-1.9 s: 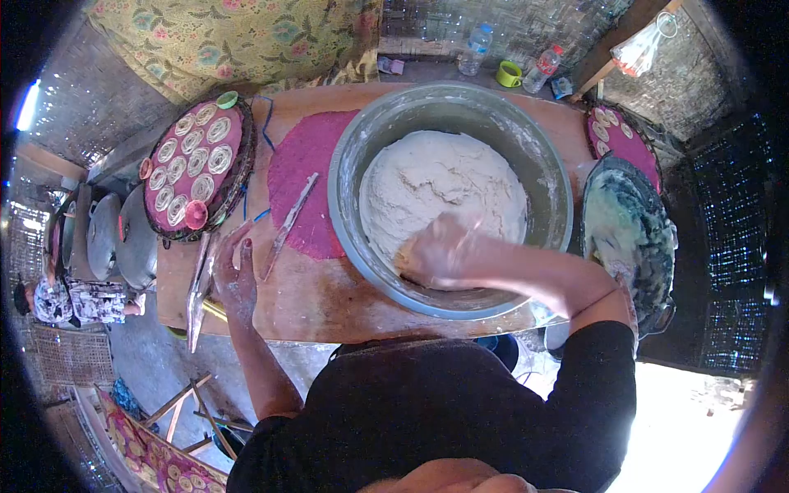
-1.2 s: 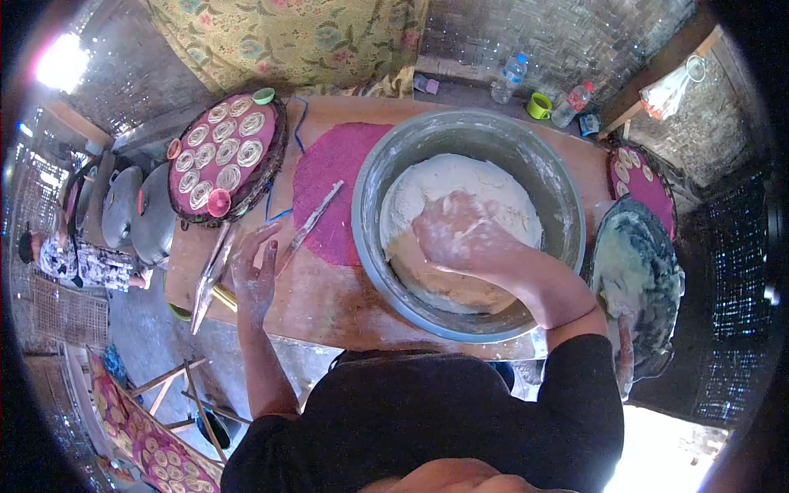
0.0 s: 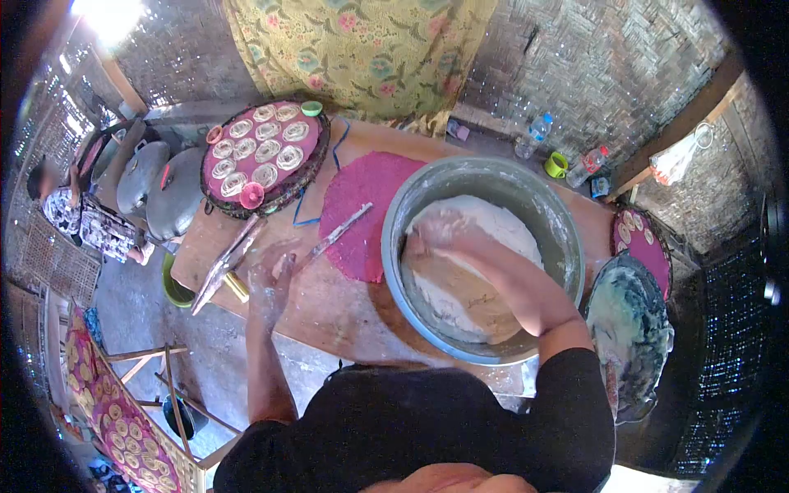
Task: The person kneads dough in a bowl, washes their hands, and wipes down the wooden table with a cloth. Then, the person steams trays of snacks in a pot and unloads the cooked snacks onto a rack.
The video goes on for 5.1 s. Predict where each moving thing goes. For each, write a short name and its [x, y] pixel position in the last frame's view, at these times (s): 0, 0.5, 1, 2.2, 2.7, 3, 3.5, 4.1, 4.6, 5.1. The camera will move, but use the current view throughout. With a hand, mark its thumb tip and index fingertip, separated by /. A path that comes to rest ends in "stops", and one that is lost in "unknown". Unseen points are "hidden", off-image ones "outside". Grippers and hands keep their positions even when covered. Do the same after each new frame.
pink plastic spatula: [415, 232] [422, 212] [446, 199] [482, 184] [515, 203] [528, 208] [538, 243] [538, 274] [541, 298] [554, 302]
left hand: [292, 259]/[296, 247] [290, 268]/[293, 257] [292, 267]/[296, 257] [297, 267]/[302, 254] [299, 263]/[303, 253] [305, 265]/[309, 254] [308, 264]/[315, 252] [311, 253]/[320, 244] [322, 241]/[333, 230] [317, 244]/[326, 237]
right hand: [433, 229]/[435, 227] [432, 226]/[437, 216] [444, 198]/[445, 189] [484, 190]/[497, 190] [516, 196]/[528, 193] [527, 209]/[535, 207] [542, 238]/[548, 240] [551, 273]/[555, 270] [547, 292]/[552, 290] [565, 286]/[571, 281]

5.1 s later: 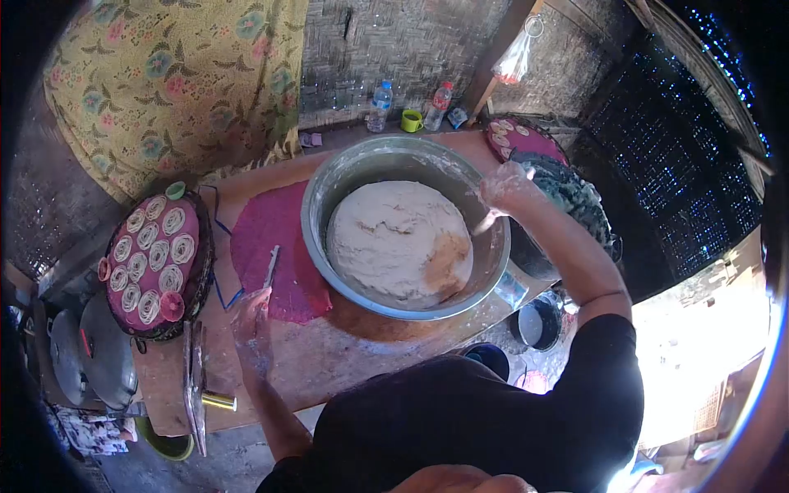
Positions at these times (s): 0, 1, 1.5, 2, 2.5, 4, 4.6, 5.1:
pink plastic spatula: [487, 221] [479, 231] [471, 238] [465, 270] [443, 256] [444, 216] stops
left hand: [265, 306]/[268, 295] [268, 347]/[266, 336] [282, 354]/[278, 343] [299, 349]/[295, 336] [300, 340]/[296, 326] [333, 395]/[324, 378] [456, 372]/[456, 346] [504, 361]/[514, 340]
right hand: [488, 203]/[489, 197] [481, 237]/[470, 215] [481, 239]/[478, 225] [484, 247]/[476, 248] [468, 229]/[463, 230] [425, 274]/[420, 262] [518, 399]/[512, 396] [542, 403]/[542, 403]

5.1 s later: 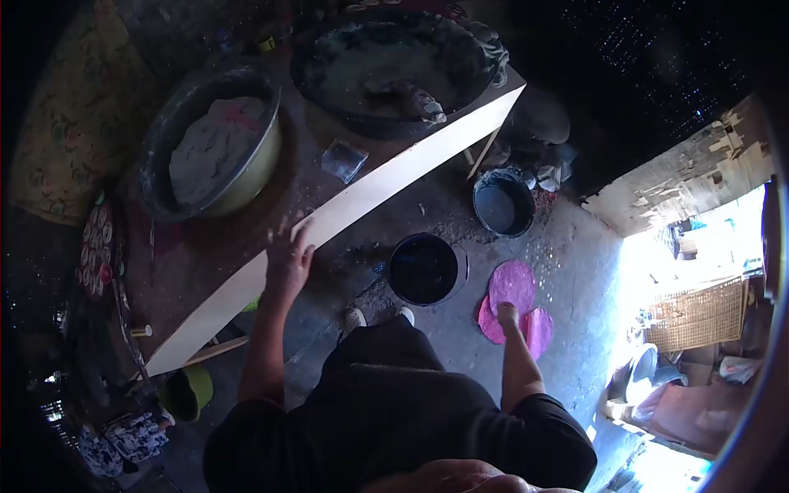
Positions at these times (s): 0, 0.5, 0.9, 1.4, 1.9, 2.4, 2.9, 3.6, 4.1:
blue plastic water dipper: [422, 263] [419, 262] [416, 262] [414, 262] [422, 262] [398, 245] [197, 262] [180, 257] [180, 257]
left hand: [309, 247]/[306, 219] [349, 318]/[350, 306] [327, 300]/[326, 290] [330, 295]/[329, 284] [323, 300]/[322, 290] [297, 344]/[289, 333] [195, 260]/[196, 258] [223, 249]/[227, 249] [202, 247]/[206, 240]
right hand: [499, 301]/[502, 301] [416, 258]/[418, 262] [399, 267]/[400, 262] [418, 252]/[422, 249] [459, 260]/[457, 263] [470, 240]/[461, 247] [242, 240]/[238, 247] [190, 240]/[199, 231] [181, 257]/[191, 259]

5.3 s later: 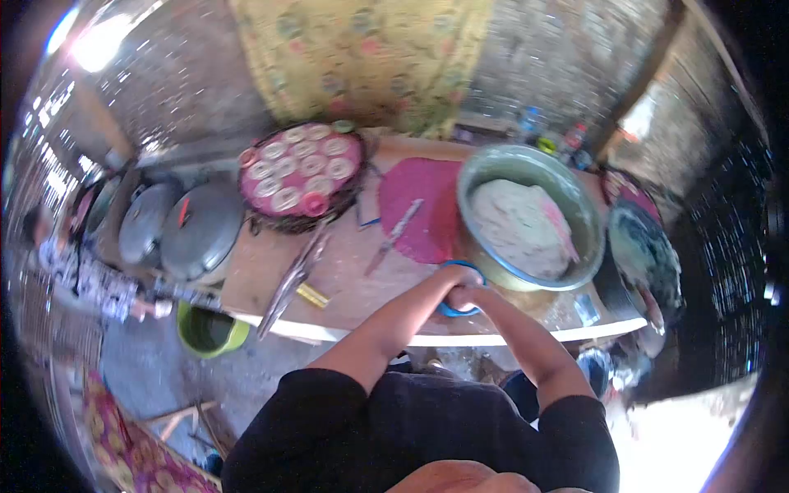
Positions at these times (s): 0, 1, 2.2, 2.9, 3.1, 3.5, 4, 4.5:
left hand: [471, 293]/[469, 296] [465, 280]/[462, 281] [461, 294]/[459, 291] [474, 291]/[474, 294] [482, 284]/[482, 286] [496, 283]/[495, 285] [505, 306]/[512, 299] [530, 266]/[502, 229]
right hand: [441, 281]/[439, 286] [437, 270]/[435, 274] [434, 279]/[429, 276] [441, 272]/[436, 271] [446, 279]/[442, 277] [450, 277]/[446, 276] [485, 260]/[492, 256] [530, 184]/[531, 188]

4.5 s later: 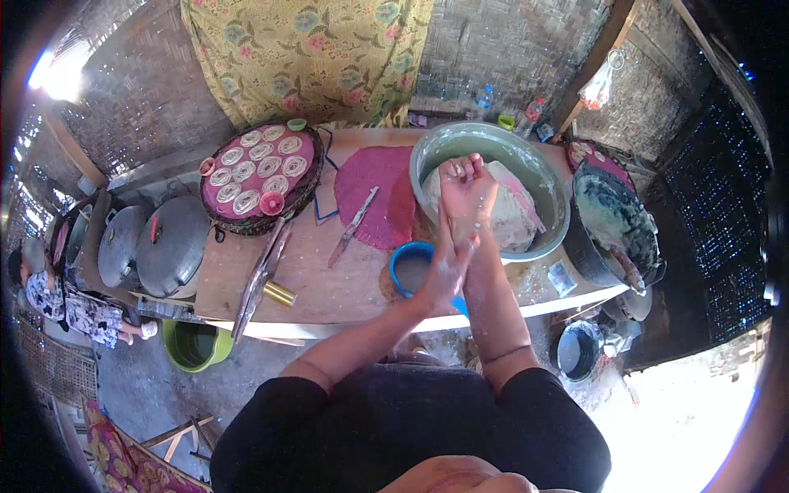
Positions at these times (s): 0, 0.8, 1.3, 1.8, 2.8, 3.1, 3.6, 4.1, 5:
left hand: [479, 237]/[448, 202] [390, 192]/[396, 195] [431, 242]/[435, 230] [483, 220]/[479, 208] [458, 151]/[467, 149] [421, 221]/[424, 230] [415, 276]/[415, 275] [414, 280]/[414, 277] [405, 279]/[403, 276]
right hand: [475, 155]/[476, 159] [408, 271]/[411, 271] [396, 229]/[394, 234] [438, 191]/[441, 179] [481, 158]/[462, 140] [424, 235]/[411, 224] [403, 277]/[400, 272] [423, 286]/[423, 287] [393, 258]/[390, 262]

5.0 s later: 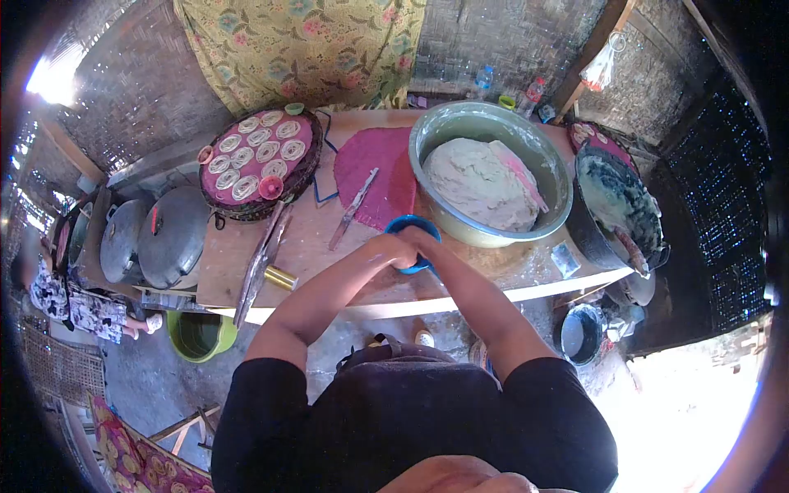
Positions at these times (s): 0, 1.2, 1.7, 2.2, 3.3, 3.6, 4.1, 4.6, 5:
blue plastic water dipper: [412, 243] [412, 243] [412, 243] [412, 243] [412, 243] [412, 243] [453, 255] [613, 332] [649, 332]
left hand: [406, 259]/[404, 256] [405, 200]/[410, 187] [415, 202]/[417, 198] [398, 133]/[422, 137] [373, 178]/[386, 173] [387, 167]/[395, 162] [444, 263]/[452, 255] [483, 312]/[489, 309] [517, 324]/[516, 316]
right hand: [394, 239]/[392, 243] [395, 210]/[394, 208] [402, 206]/[403, 196] [444, 175]/[447, 164] [391, 217]/[392, 212] [411, 212]/[427, 185] [459, 278]/[454, 292] [597, 355]/[592, 357] [628, 342]/[635, 343]

